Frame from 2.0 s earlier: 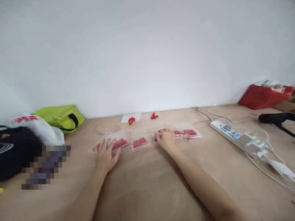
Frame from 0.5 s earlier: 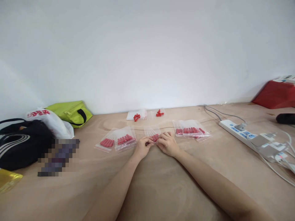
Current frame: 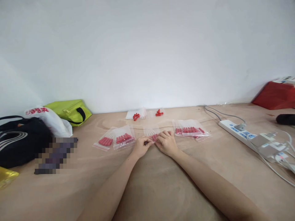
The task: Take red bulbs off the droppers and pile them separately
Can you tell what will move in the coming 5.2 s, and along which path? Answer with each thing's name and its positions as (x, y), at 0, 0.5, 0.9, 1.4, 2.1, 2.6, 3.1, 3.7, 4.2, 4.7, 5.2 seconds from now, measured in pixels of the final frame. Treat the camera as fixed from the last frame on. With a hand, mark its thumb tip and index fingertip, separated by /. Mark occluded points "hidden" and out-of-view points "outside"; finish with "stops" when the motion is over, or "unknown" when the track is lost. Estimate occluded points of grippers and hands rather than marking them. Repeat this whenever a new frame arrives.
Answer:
clear zip bag: (152, 134) (152, 134) (151, 134) (153, 139) (151, 142) (151, 143) (151, 144) (151, 144) (151, 143) (150, 141) (149, 141)
bunch of red-bulb droppers: hidden hidden hidden hidden hidden hidden hidden (160, 143) (163, 139) (180, 123) (169, 133)
left hand: (153, 142)/(154, 143) (152, 142)/(154, 143) (150, 140)/(152, 142) (150, 140)/(152, 134) (149, 149)/(151, 140) (148, 149)/(150, 140) (149, 149)/(150, 141) (148, 148)/(149, 141) (147, 148)/(148, 140) (146, 148)/(152, 140) (146, 148)/(152, 140)
right hand: (155, 141)/(156, 142) (155, 142)/(155, 143) (152, 141)/(152, 144) (159, 146)/(159, 149) (162, 145)/(157, 135) (159, 148)/(157, 143) (158, 150)/(159, 145) (161, 150)/(161, 145) (165, 145)/(162, 139) (177, 125)/(178, 124) (169, 135)/(167, 134)

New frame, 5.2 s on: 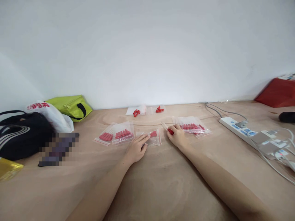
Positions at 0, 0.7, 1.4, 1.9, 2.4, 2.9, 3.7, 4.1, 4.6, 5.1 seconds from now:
clear zip bag: (149, 137) (149, 138) (148, 140) (149, 137) (150, 139) (149, 140) (151, 141) (124, 128) (106, 136) (106, 136)
clear zip bag: (122, 131) (122, 131) (122, 131) (122, 131) (122, 131) (122, 131) (122, 131) (122, 132) (122, 132) (134, 130)
bunch of red-bulb droppers: (151, 135) (151, 135) (153, 139) (160, 134) (169, 120) (171, 127) stops
left hand: (146, 144)/(151, 136) (146, 144)/(148, 135) (148, 144)/(149, 136) (146, 144)/(149, 135) (150, 147)/(151, 137) (148, 144)/(150, 142) (146, 139)/(145, 136) (119, 128)/(117, 128) (120, 142)/(122, 137) (137, 136)/(139, 136)
right hand: (169, 131)/(167, 131) (159, 135)/(158, 136) (156, 140)/(158, 138) (161, 136)/(158, 135) (170, 122)/(168, 119) (161, 136)/(158, 133) stops

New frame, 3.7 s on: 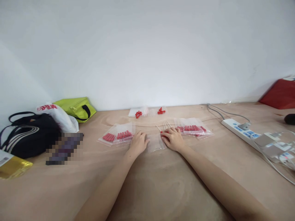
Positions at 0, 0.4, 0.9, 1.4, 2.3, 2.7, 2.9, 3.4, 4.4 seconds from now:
clear zip bag: (153, 142) (127, 128) (110, 136) stops
clear zip bag: (124, 133) (124, 133) (124, 133) (136, 131) (145, 134) (146, 134) (146, 134) (146, 133) (148, 136)
left hand: (148, 139)/(147, 137) (121, 129)/(120, 129) (122, 142)/(125, 138) (139, 137)/(141, 137) (152, 141)/(153, 141) (152, 142)/(153, 142) (152, 143)/(153, 142) (152, 140)/(154, 142) (148, 137)/(150, 135)
right hand: (163, 137)/(161, 136) (163, 137)/(161, 136) (163, 137)/(161, 136) (163, 138)/(161, 135) (158, 139)/(155, 141) (157, 140)/(155, 142) (157, 139)/(154, 140) (157, 141)/(152, 143) (157, 145)/(156, 147)

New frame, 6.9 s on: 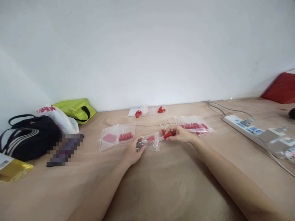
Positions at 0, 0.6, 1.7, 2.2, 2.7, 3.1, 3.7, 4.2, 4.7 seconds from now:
clear zip bag: (148, 142) (144, 138) (146, 145) (148, 146) (149, 145) (150, 145) (144, 147) (110, 135) (104, 140)
bunch of red-bulb droppers: (165, 136) (170, 130) (169, 129) (169, 129) (169, 129) hidden hidden hidden hidden
bunch of red-bulb droppers: (148, 140) (145, 137) (151, 144) (155, 143) (168, 124) (166, 128) (161, 130) stops
left hand: (144, 146)/(143, 140) (145, 146)/(147, 139) (147, 148)/(150, 144) (147, 149)/(148, 140) (146, 149)/(149, 142) (147, 150)/(149, 142) (146, 142)/(145, 138) (103, 135)/(100, 129) (131, 140)/(133, 134)
right hand: (167, 140)/(167, 137) (172, 129)/(169, 128) (153, 146)/(155, 142) (157, 146)/(158, 144) (173, 127)/(169, 124) (167, 135)/(163, 132) (156, 149)/(153, 146) stops

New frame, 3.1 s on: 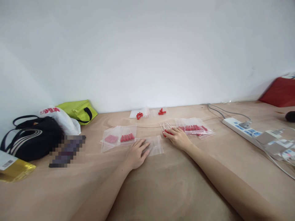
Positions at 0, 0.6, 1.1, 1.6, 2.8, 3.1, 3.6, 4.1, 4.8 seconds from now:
clear zip bag: (151, 145) (146, 148) (112, 136) (106, 141) stops
clear zip bag: (128, 135) (128, 135) (128, 135) (128, 134) (146, 136) (146, 136) (147, 136) (147, 137) (145, 149)
left hand: (148, 151)/(150, 144) (147, 143)/(146, 139) (105, 136)/(101, 130) (132, 141)/(135, 136) (148, 146)/(150, 143) (147, 145)/(150, 145) (147, 146)/(148, 148) (148, 144)/(149, 147) (147, 159)/(151, 145)
right hand: (168, 136)/(163, 134) (157, 150)/(154, 147) (157, 150)/(155, 147) (157, 151)/(155, 147) (155, 143)/(151, 141) (155, 142)/(155, 142) (152, 144)/(150, 145) (151, 147)/(151, 148) (157, 148)/(154, 146)

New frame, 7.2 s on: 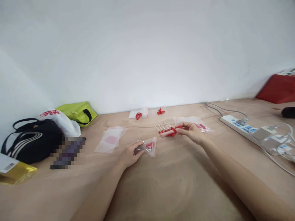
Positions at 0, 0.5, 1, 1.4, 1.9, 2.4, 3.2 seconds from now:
bunch of red-bulb droppers: (171, 131) (160, 130) stops
bunch of red-bulb droppers: (147, 146) (147, 146) (147, 146) (147, 146) (152, 150) (174, 122) (168, 129)
left hand: (143, 150)/(144, 143) (143, 150)/(144, 144) (143, 150)/(145, 144) (144, 150)/(147, 145) (145, 152)/(148, 145) (144, 153)/(149, 148) (142, 145)/(137, 141)
right hand: (175, 131)/(175, 129) (161, 132)/(157, 130) (158, 135)/(158, 131) (154, 149)/(154, 145) (155, 153)/(154, 149) (178, 122)/(178, 120) (168, 134)/(164, 131)

